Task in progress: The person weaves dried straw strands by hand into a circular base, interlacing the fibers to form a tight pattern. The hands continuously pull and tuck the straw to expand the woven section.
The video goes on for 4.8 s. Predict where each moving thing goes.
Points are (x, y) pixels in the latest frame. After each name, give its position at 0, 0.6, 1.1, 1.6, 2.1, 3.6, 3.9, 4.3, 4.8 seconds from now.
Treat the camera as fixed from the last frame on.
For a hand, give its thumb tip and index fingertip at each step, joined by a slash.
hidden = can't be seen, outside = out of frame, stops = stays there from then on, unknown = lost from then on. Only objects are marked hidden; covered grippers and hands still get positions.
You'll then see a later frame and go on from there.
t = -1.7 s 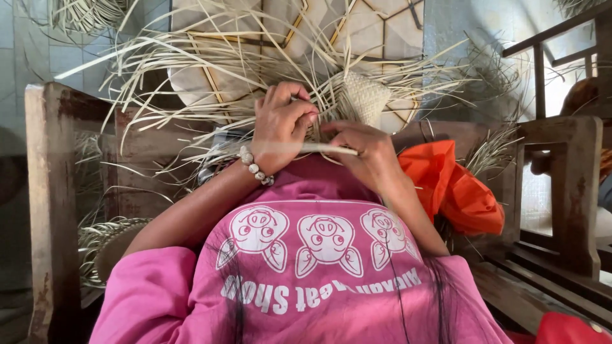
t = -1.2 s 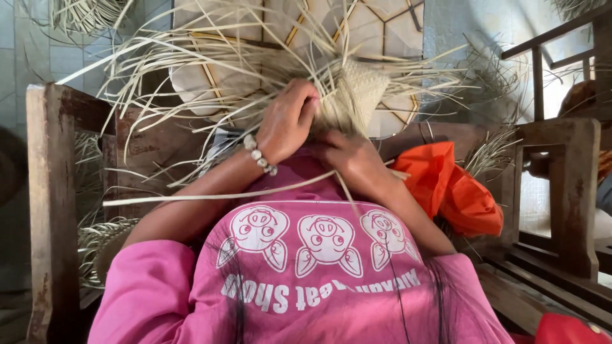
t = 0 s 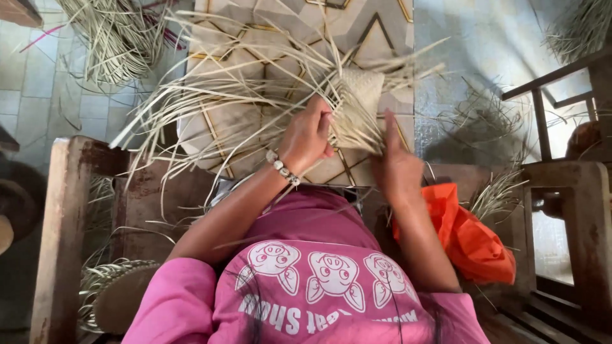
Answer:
woven straw piece with loose strands: (354, 105) (384, 137) (372, 133) (367, 132) (362, 140) (360, 158) (357, 157) (361, 132) (358, 137)
left hand: (329, 120)/(333, 119) (356, 139)/(357, 140) (343, 149)/(346, 147) (342, 149)/(346, 147) (342, 149)/(345, 148) (343, 154)/(337, 159) (344, 157)/(335, 162) (342, 150)/(345, 152) (339, 148)/(342, 146)
right hand: (374, 160)/(388, 117) (397, 176)/(398, 154) (356, 158)/(357, 152) (349, 164)/(358, 162) (358, 158)/(357, 156) (335, 138)/(336, 143) (314, 121)/(324, 120) (350, 157)/(347, 155) (351, 159)/(353, 161)

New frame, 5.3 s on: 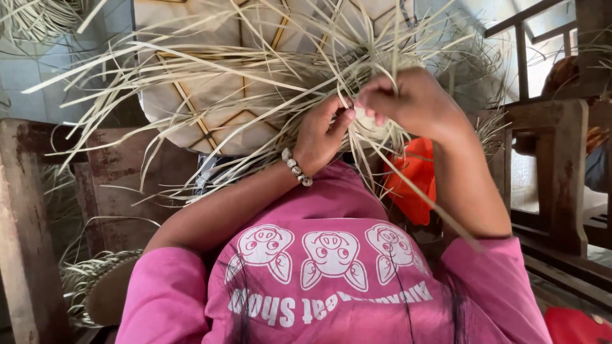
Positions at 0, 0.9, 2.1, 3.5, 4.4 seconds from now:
woven straw piece with loose strands: (371, 115) (367, 117) (369, 120) (375, 91) (376, 118)
right hand: (364, 99)/(358, 107) (342, 86)/(342, 91) (366, 92)/(359, 101) (364, 122)/(364, 110) (361, 75)/(355, 87)

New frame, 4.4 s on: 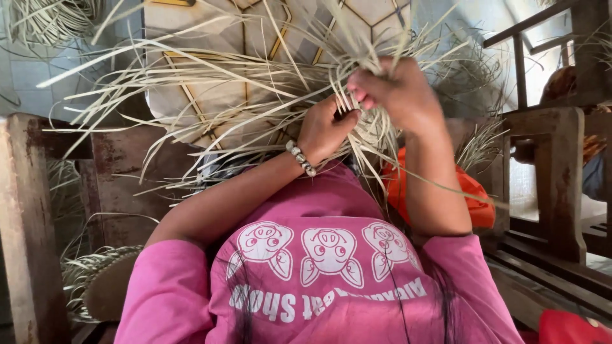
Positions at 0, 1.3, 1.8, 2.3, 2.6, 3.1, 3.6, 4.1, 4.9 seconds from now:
woven straw piece with loose strands: (373, 117) (370, 110) (374, 99) (371, 115) (374, 105) (376, 88) (376, 101) (373, 101) (372, 108)
left hand: (358, 113)/(359, 107) (353, 108)/(357, 108) (354, 110)/(357, 109) (359, 111)/(360, 99) (359, 105)/(356, 111) (355, 103)/(349, 79) outside/(292, 7) (332, 110)/(339, 106) (346, 88)/(348, 88)
right hand: (358, 74)/(352, 85) (370, 110)/(379, 101) (361, 122)/(369, 119) (351, 79)/(352, 94) (383, 60)/(400, 50) (369, 119)/(361, 112) (378, 140)/(376, 137) (377, 133)/(383, 134) (368, 83)/(361, 84)

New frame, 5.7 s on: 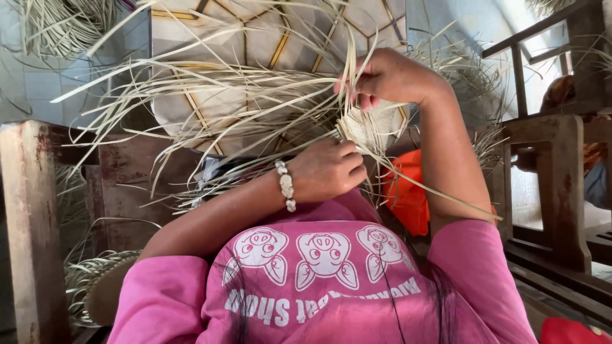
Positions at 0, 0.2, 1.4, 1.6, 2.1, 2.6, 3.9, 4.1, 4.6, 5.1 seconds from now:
woven straw piece with loose strands: (365, 119) (365, 121) (368, 124) (370, 118) (365, 127) (363, 132) (352, 124) (354, 128) (356, 129) (364, 128)
left hand: (358, 169)/(349, 175) (363, 178)/(354, 182) (359, 163)/(354, 163) (356, 147)/(366, 134) (337, 132)/(350, 113) (333, 127)/(349, 106) (329, 115)/(327, 111) (333, 113)/(332, 112) (306, 112)/(303, 128) (338, 124)/(336, 126)
right hand: (354, 88)/(336, 95) (349, 104)/(338, 107) (339, 110)/(322, 105) (337, 94)/(323, 86) (328, 105)/(329, 89) (334, 121)/(316, 78) (341, 105)/(333, 102) (342, 110)/(335, 100) (359, 107)/(352, 107) (355, 104)/(346, 99)

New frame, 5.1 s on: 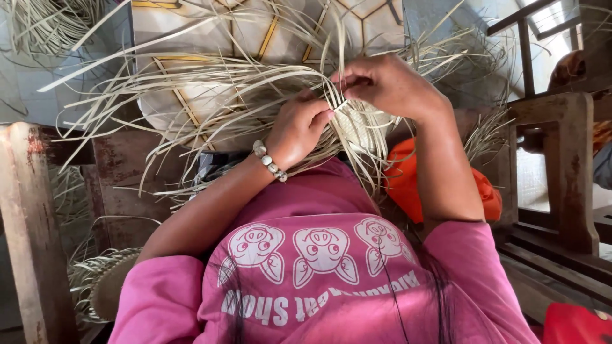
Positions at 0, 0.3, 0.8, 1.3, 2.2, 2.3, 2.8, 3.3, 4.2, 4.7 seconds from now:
woven straw piece with loose strands: (358, 117) (354, 116) (356, 126) (355, 127) (353, 126) (352, 127) (344, 122) (346, 125) (341, 126) (343, 89)
left hand: (330, 113)/(329, 116) (329, 115)/(325, 122) (328, 123)/(326, 128) (333, 127)/(332, 129) (328, 129)/(326, 133) (328, 129)/(326, 133) (323, 121)/(321, 119) (324, 124)/(324, 122) (320, 117)/(319, 114) (321, 112)/(319, 111)
right hand: (347, 91)/(337, 87) (339, 85)/(337, 91) (338, 117)/(337, 119) (342, 117)/(341, 117) (337, 109)/(328, 104) (336, 120)/(328, 113) (320, 111)/(324, 111) (318, 111)/(315, 108) (316, 117)/(317, 108) (321, 138)/(318, 132)

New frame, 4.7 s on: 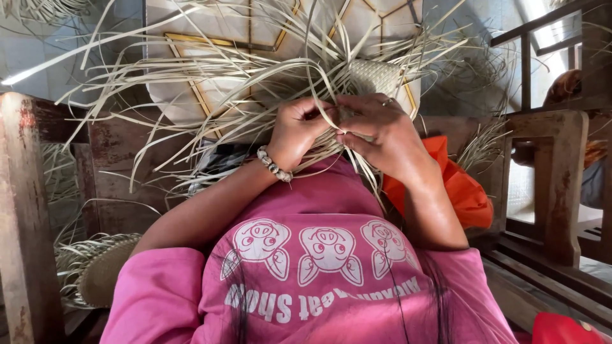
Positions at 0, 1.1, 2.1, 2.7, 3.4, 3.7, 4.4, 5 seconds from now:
woven straw piece with loose strands: (365, 88) (359, 119) (360, 116) (360, 115) (373, 94) (372, 97) (375, 103) (363, 93)
right hand: (339, 136)/(338, 129) (347, 113)/(343, 75) (340, 93)/(334, 86) (335, 91)/(343, 95) (339, 136)/(338, 126) (335, 153)/(330, 151) (419, 155)/(404, 148) (349, 116)/(349, 119)

